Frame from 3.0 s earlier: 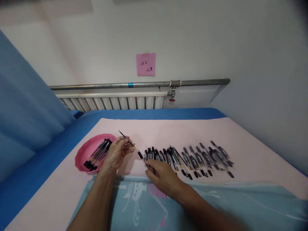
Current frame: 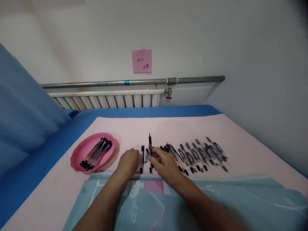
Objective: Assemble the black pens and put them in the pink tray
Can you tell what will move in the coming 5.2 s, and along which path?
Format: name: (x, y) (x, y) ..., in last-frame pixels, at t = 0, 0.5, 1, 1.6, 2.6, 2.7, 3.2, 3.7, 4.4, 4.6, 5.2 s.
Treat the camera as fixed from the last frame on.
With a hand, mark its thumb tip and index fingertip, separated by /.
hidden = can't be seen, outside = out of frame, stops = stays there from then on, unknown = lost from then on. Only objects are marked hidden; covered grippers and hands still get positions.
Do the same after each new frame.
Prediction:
clear pen barrel with black grip: (151, 152) (148, 156) (143, 163) stops
small silver pen tip: hidden (136, 148) (134, 142) (138, 145) hidden hidden hidden hidden hidden hidden hidden
left hand: (137, 156)/(138, 158) (137, 147)/(137, 145) (132, 140)/(133, 139) (138, 144)/(138, 143) (138, 142)/(138, 144) (139, 143)/(139, 144) (137, 141)/(136, 143) (138, 141)/(141, 142) (139, 143)/(138, 145) (139, 142)/(141, 143) (139, 143)/(139, 145)
right hand: (151, 156)/(151, 159) (149, 160)/(150, 163) (145, 168)/(149, 170) (145, 166)/(149, 169) (144, 167)/(145, 171) stops

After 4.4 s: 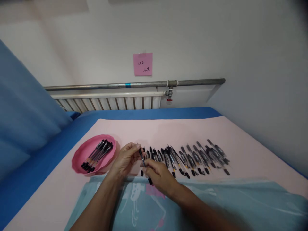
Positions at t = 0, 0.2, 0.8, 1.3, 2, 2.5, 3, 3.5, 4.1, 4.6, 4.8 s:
clear pen barrel with black grip: (145, 166) (145, 164) (145, 166) (144, 167) (144, 168) (150, 157) (146, 164) (142, 169) stops
clear and black pen cap: hidden hidden hidden hidden hidden hidden (135, 151) (130, 145) (136, 148) (140, 150) (140, 150)
left hand: (140, 145)/(139, 147) (139, 144)/(142, 145) (140, 145)/(140, 147) (140, 146)/(138, 148) (135, 142)/(138, 144) (134, 154)/(132, 154) (137, 146)/(134, 149) (129, 141)/(129, 141) (138, 144)/(137, 147) (143, 147)/(140, 151) (144, 147)/(141, 151)
right hand: (145, 168)/(143, 172) (145, 167)/(144, 171) (144, 169)/(145, 173) (145, 170)/(143, 173) (146, 170)/(144, 171) (151, 160)/(145, 159) (146, 168)/(142, 168) (142, 174)/(141, 177) (143, 172)/(144, 176) (144, 170)/(146, 175) (144, 171)/(147, 176)

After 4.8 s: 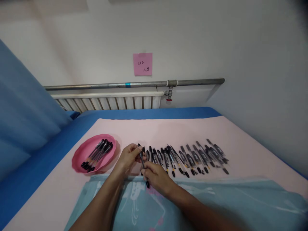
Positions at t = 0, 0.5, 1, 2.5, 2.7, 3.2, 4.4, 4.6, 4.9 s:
clear pen barrel with black grip: (143, 167) (144, 157) (93, 150) hidden hidden hidden hidden hidden hidden
clear and black pen cap: (140, 150) (142, 142) hidden hidden hidden hidden hidden hidden hidden
clear pen barrel with black grip: (143, 160) (143, 160) (143, 160) (142, 157) (148, 156) (151, 150) (149, 151) (146, 157) (143, 160)
thin black ink refill: hidden hidden hidden (144, 161) (144, 161) (144, 161) (135, 152) (130, 145) (122, 139)
left hand: (144, 146)/(141, 151) (142, 147)/(141, 149) (99, 144)/(97, 142) (142, 150)/(142, 154) (146, 148)/(146, 153) (142, 152)/(141, 154) (136, 156)/(135, 159) (134, 147)/(133, 147) (125, 139)/(126, 138)
right hand: (144, 170)/(147, 175) (144, 164)/(145, 168) (143, 168)/(141, 172) (151, 158)/(149, 161) (147, 161)/(147, 164) (151, 155)/(151, 159) (151, 157)/(150, 160) (148, 162)/(147, 164) (146, 167)/(145, 170)

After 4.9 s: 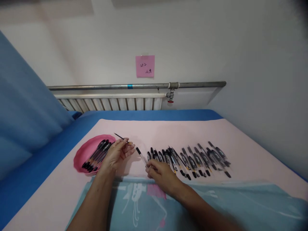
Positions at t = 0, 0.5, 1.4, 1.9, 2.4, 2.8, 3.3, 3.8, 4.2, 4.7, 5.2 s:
clear pen barrel with black grip: (145, 161) (145, 163) (152, 153) (154, 150) (150, 153) (144, 162) stops
small silver pen tip: hidden hidden (148, 166) (142, 157) (135, 148) (130, 141) (135, 145) hidden hidden hidden hidden
left hand: (127, 140)/(128, 139) (129, 140)/(129, 139) (138, 146)/(138, 149) (147, 165)/(148, 165) (138, 149)/(137, 150) (129, 141)/(130, 139) (134, 142)/(135, 141) (137, 142)/(136, 142) (136, 143)/(137, 142) (138, 143)/(139, 143) (137, 142)/(135, 144)
right hand: (148, 168)/(147, 171) (148, 169)/(146, 172) (151, 160)/(150, 160) (154, 156)/(153, 157) (151, 161)/(149, 161) (146, 169)/(146, 170) stops

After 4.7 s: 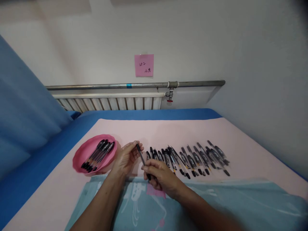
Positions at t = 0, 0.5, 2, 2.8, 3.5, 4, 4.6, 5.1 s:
clear pen barrel with black grip: (143, 161) (143, 162) (144, 161) (143, 163) (144, 163) (143, 162) (159, 145) (155, 148)
clear and black pen cap: (148, 156) (148, 156) (148, 156) (148, 156) (148, 156) (148, 156) (148, 155) (139, 152)
left hand: (137, 142)/(138, 142) (136, 141)/(134, 143) (137, 141)/(139, 142) (138, 143)/(139, 144) (137, 143)/(137, 145) (135, 141)/(137, 141) (148, 155)/(146, 156) (141, 152)/(138, 153)
right hand: (144, 167)/(145, 169) (144, 169)/(145, 170) (145, 168)/(146, 171) (145, 168)/(146, 172) (144, 169)/(146, 171) (146, 166)/(146, 169) (160, 149)/(159, 150) (155, 153)/(156, 156)

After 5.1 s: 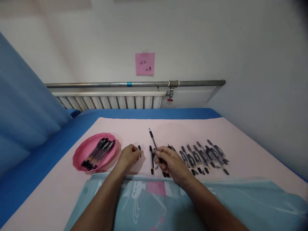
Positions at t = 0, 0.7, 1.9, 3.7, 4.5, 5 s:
clear pen barrel with black grip: (156, 147) (144, 160) (146, 159) (96, 148) hidden hidden
clear and black pen cap: (140, 151) (130, 140) (140, 144) hidden hidden hidden
clear pen barrel with black grip: (152, 160) (152, 160) (152, 160) (152, 160) (146, 157) (152, 155)
left hand: (141, 151)/(139, 152) (131, 139)/(132, 140) (145, 145)/(142, 147) (102, 141)/(100, 140) (146, 158)/(147, 154) (153, 154)/(149, 148)
right hand: (155, 152)/(157, 155) (147, 166)/(147, 169) (148, 165)/(148, 168) (157, 154)/(154, 155) (161, 151)/(158, 151) (154, 157)/(152, 158)

